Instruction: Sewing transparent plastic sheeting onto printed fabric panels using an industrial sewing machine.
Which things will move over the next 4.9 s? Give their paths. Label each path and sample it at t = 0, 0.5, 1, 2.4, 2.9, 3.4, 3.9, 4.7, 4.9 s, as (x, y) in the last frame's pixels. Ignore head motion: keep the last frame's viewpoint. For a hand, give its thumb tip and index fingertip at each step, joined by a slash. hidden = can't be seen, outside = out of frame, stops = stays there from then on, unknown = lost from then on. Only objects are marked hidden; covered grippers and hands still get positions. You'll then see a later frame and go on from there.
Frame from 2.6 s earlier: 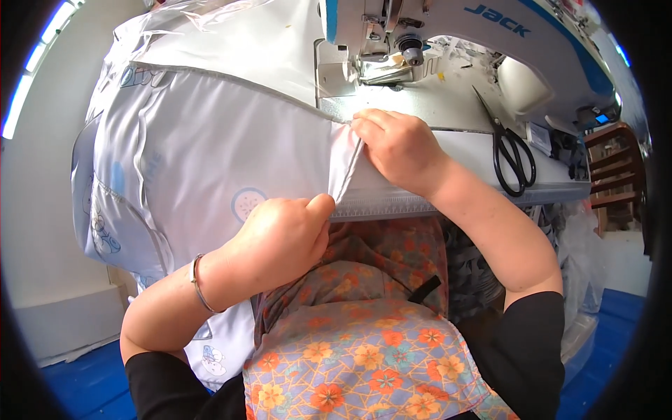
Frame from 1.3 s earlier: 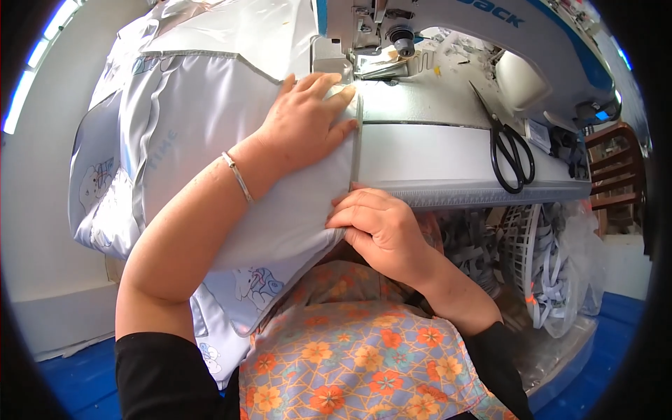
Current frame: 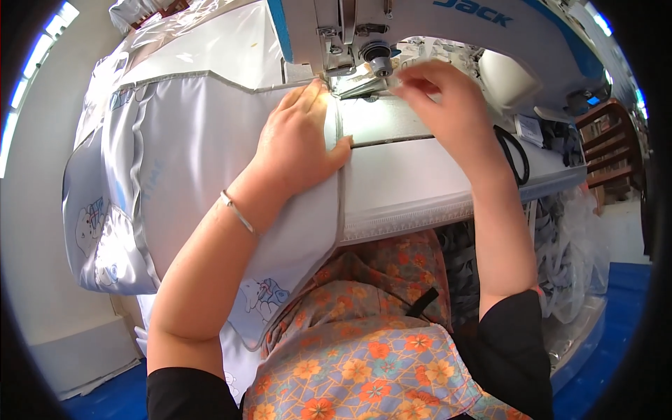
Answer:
printed fabric cover with gray trim and clear plastic: (200, 152) (181, 153) (175, 156) (166, 162) (164, 180) (180, 159) (173, 164) (174, 169) (187, 164)
black-handled scissors: (508, 145) (489, 152) (310, 164) (485, 140) (482, 127) stops
left hand: (338, 132)/(324, 90) (311, 108)/(312, 84) (298, 110)/(297, 75) (291, 105)/(292, 91) (272, 142)/(288, 124) (341, 110)/(333, 76) (325, 87)/(325, 81) (309, 119)/(312, 95) (323, 116)/(321, 93)
right hand: (406, 90)/(409, 74) (506, 174)/(504, 133) (349, 113)/(326, 150) (497, 158)/(499, 131) (373, 162)/(360, 146) (616, 105)/(615, 95) (609, 122)/(604, 117) (361, 117)/(357, 115) (367, 112)/(359, 110)

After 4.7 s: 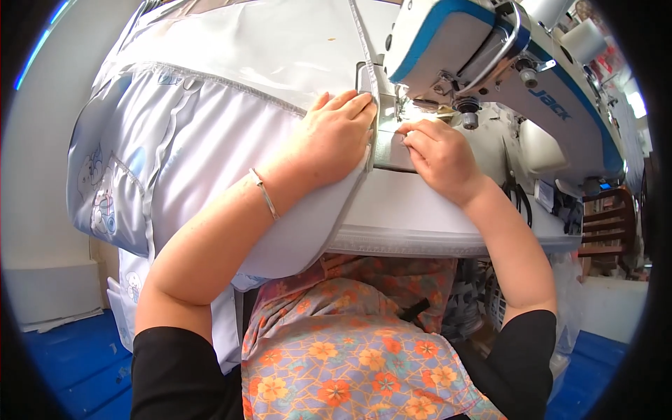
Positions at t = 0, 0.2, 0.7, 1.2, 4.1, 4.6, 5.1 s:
printed fabric cover with gray trim and clear plastic: (210, 136) (227, 135) (241, 142) (237, 147) (221, 137) stops
black-handled scissors: (514, 191) (514, 191) (514, 191) (514, 191) (514, 191) (508, 200) (406, 181)
left hand: (364, 128)/(371, 105) (378, 130)/(381, 106) (399, 148)/(398, 129) (381, 142)/(391, 126) (364, 161)/(353, 115) (353, 167)/(357, 120) (350, 165)/(359, 122)
right hand: (412, 141)/(410, 140) (418, 139)/(413, 135) (421, 134)/(408, 124) (425, 132)/(406, 121) (614, 192)/(611, 185) (510, 214)/(513, 186) (416, 144)/(381, 174)

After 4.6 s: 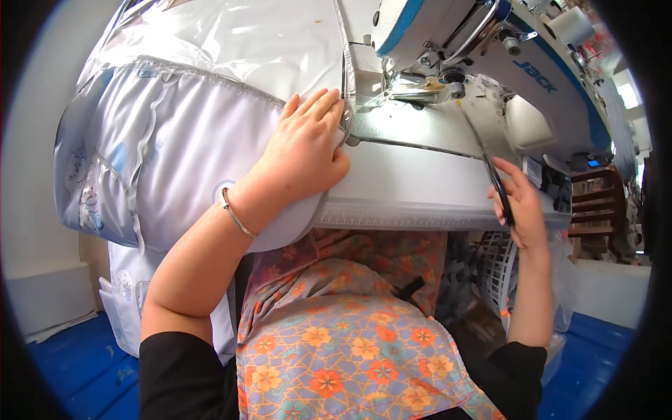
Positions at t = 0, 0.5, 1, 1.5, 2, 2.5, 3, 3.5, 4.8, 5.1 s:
printed fabric cover with gray trim and clear plastic: (200, 131) (199, 131) (198, 122) (202, 124) (183, 123) (159, 158) (150, 164) (124, 84) outside outside
black-handled scissors: (494, 176) (386, 159) (492, 181) (499, 174) stops
left hand: (333, 148)/(335, 101) (330, 147)/(338, 103) (217, 179)/(224, 138) (371, 93)/(365, 86) (362, 73)/(356, 56) (87, 157)/(61, 151) (33, 135)/(35, 139) unknown
right hand: (496, 191)/(499, 163) (395, 121)/(362, 154) (493, 195)/(497, 167) (412, 172)/(408, 154) (411, 181)/(404, 158) (321, 215)/(288, 201) (356, 243)/(332, 235) (258, 205)/(237, 191) outside (247, 41)/(244, 14)

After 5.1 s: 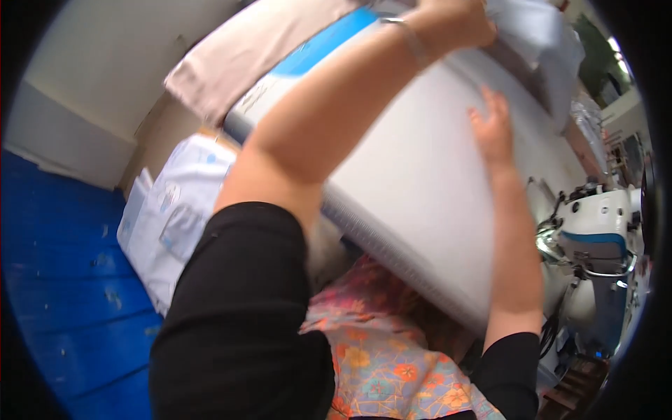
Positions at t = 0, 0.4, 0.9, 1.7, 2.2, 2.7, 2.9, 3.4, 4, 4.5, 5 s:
cartoon-printed fabric panel with pocket: (189, 215) (189, 215) (233, 204) (220, 226) (185, 177) (138, 138) (315, 203) (457, 242) (447, 214) stops
left hand: (499, 40)/(489, 34) (265, 235)/(247, 216) (257, 248)/(258, 234) (270, 271)/(276, 276) (149, 194)/(157, 179) unknown
right hand: (474, 112)/(487, 89) (404, 255)/(397, 202) (447, 272)/(408, 239) (450, 259)/(411, 223) (446, 249)/(413, 218) (414, 246)/(408, 203) (391, 264)/(401, 222) (419, 331)/(416, 323) outside outside outside

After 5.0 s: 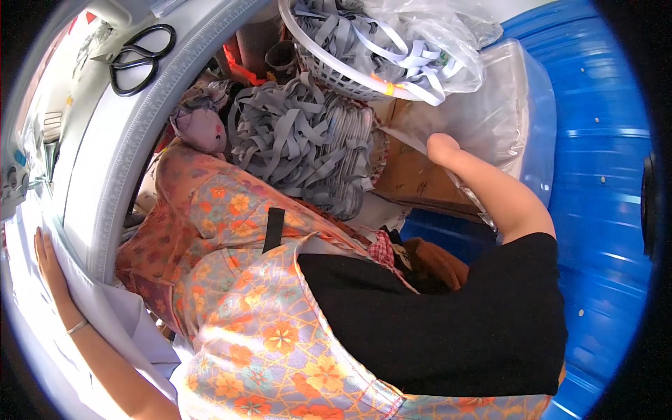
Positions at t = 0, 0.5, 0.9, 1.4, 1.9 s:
right hand: (429, 154)/(433, 152) (423, 141)/(431, 143) (429, 156)/(431, 158) (445, 188)/(444, 187) (450, 179)/(453, 173)

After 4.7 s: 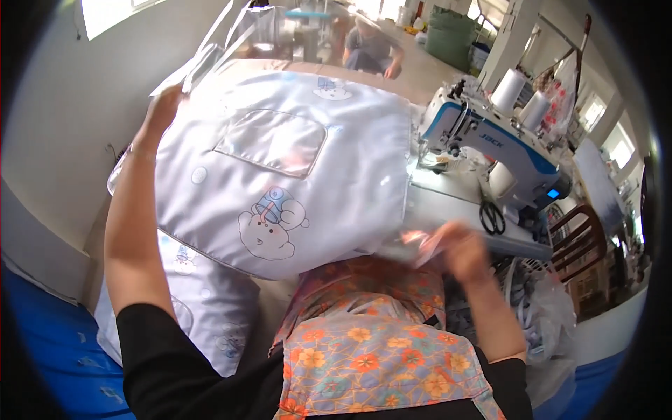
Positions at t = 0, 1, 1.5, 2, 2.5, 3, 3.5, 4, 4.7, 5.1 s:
cartoon-printed fabric panel with pocket: (278, 168) (291, 148) (306, 176) (309, 206) (327, 194) (322, 200) (320, 203) (335, 202) stops
transparent plastic sheet: (304, 147) (339, 158) (330, 209) (329, 240) (345, 235) (344, 241) (350, 235) (367, 240) (374, 234) (370, 234)
left hand: (178, 87)/(186, 81) (392, 108)/(387, 97) (349, 126)/(340, 127) (383, 155)/(378, 154) (404, 165)/(400, 165) (394, 165)/(394, 160) (402, 173)/(407, 167) (412, 174)/(415, 169) (406, 184)/(411, 171) (407, 190)/(416, 176)
right hand: (448, 238)/(443, 236) (387, 197)/(372, 185) (392, 175)/(391, 153) (372, 207)/(368, 198) (401, 212)/(396, 198) (401, 209)/(401, 200) (412, 222)/(407, 212) (428, 218)/(422, 210) (420, 246)/(416, 236) (413, 240)/(408, 230)

